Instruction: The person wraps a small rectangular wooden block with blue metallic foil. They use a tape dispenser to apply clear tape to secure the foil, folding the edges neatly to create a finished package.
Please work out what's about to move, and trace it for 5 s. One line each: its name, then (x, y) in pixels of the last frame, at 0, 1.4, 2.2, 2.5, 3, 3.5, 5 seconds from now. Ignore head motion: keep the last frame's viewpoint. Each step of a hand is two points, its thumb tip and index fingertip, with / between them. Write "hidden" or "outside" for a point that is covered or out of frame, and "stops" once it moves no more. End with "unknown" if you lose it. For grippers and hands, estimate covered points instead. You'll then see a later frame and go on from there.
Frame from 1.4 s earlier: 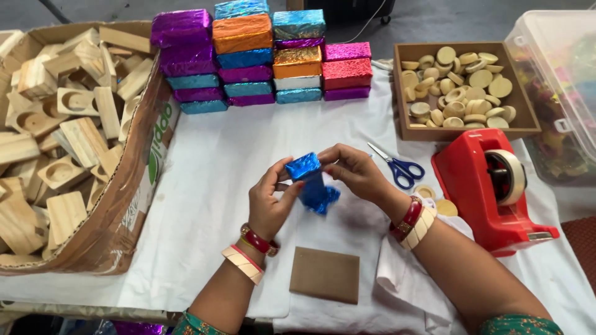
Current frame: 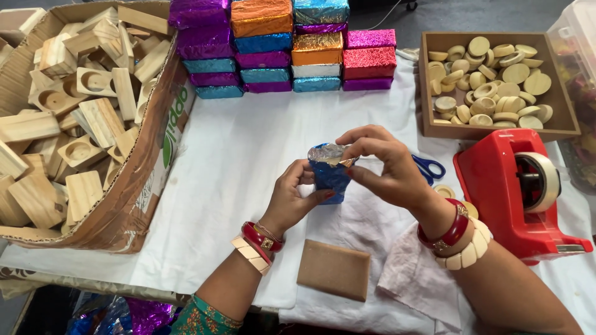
wooden block in blue foil: (331, 174) (310, 184) (309, 190) (309, 190) (323, 192) (319, 187) (310, 195)
left hand: (333, 194)/(324, 169) (329, 187)/(318, 166) (322, 180)/(316, 180) (332, 204)/(316, 180) (342, 198)/(328, 180) (341, 198)/(319, 158) (327, 197)/(304, 168)
right hand: (347, 174)/(345, 163) (334, 190)/(336, 181) (331, 191)/(338, 196) (335, 196)/(337, 193) (352, 194)/(355, 195) (458, 220)/(462, 207) outside

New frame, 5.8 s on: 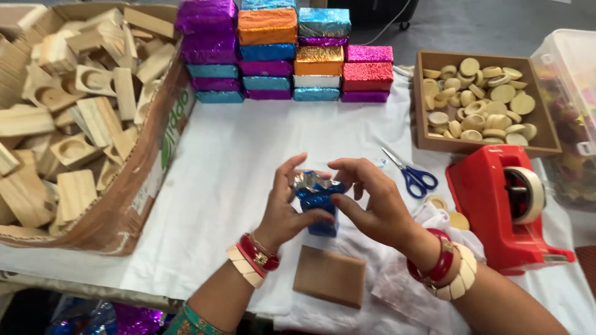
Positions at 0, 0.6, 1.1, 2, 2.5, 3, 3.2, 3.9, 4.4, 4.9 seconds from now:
wooden block in blue foil: (319, 200) (331, 204) (338, 208) (337, 211) (348, 222) (347, 219) (348, 217) (330, 200) (335, 209) (334, 214)
left hand: (331, 219)/(305, 156) (335, 223)/(317, 165) (336, 232)/(325, 171) (342, 234)/(333, 179) (353, 242)/(338, 179) (351, 240)/(335, 177) (350, 235)/(333, 175) (340, 219)/(312, 162) (340, 230)/(322, 168) (349, 235)/(333, 174)
right hand: (333, 198)/(332, 166) (367, 217)/(351, 200) (358, 229)/(347, 205) (355, 223)/(355, 217) (351, 204)/(353, 196) (350, 195)/(354, 191) (360, 221)/(365, 198) (372, 230)/(363, 189) (358, 212)/(359, 204) (349, 216)/(358, 211)

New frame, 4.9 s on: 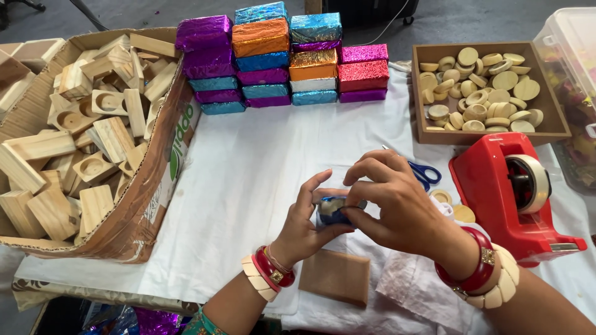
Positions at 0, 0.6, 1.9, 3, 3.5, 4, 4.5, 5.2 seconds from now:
left hand: (352, 231)/(332, 173) (351, 218)/(341, 194) (320, 214)/(302, 168) (335, 210)/(309, 167) (335, 209)/(312, 168) (330, 206)/(310, 167) (331, 205)/(310, 167) (336, 213)/(314, 166)
right hand: (349, 212)/(357, 207) (343, 219)/(341, 187) (344, 204)/(339, 192) (338, 204)/(338, 198) (366, 192)/(355, 168) (351, 195)/(337, 189) (346, 200)/(348, 193) (354, 203)/(348, 203)

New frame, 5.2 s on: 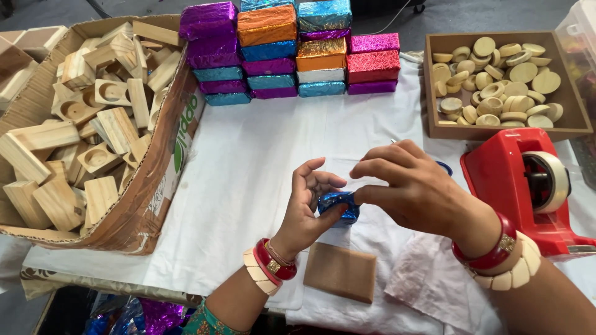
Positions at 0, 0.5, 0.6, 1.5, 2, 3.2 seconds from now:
left hand: (345, 209)/(324, 160) (343, 206)/(321, 159) (344, 207)/(322, 159) (341, 210)/(316, 157) (360, 228)/(322, 166) (346, 208)/(320, 167)
right hand: (365, 200)/(359, 199) (363, 207)/(346, 211) (363, 207)/(355, 206) (349, 202)/(338, 171) (343, 200)/(345, 189) (371, 183)/(357, 163)

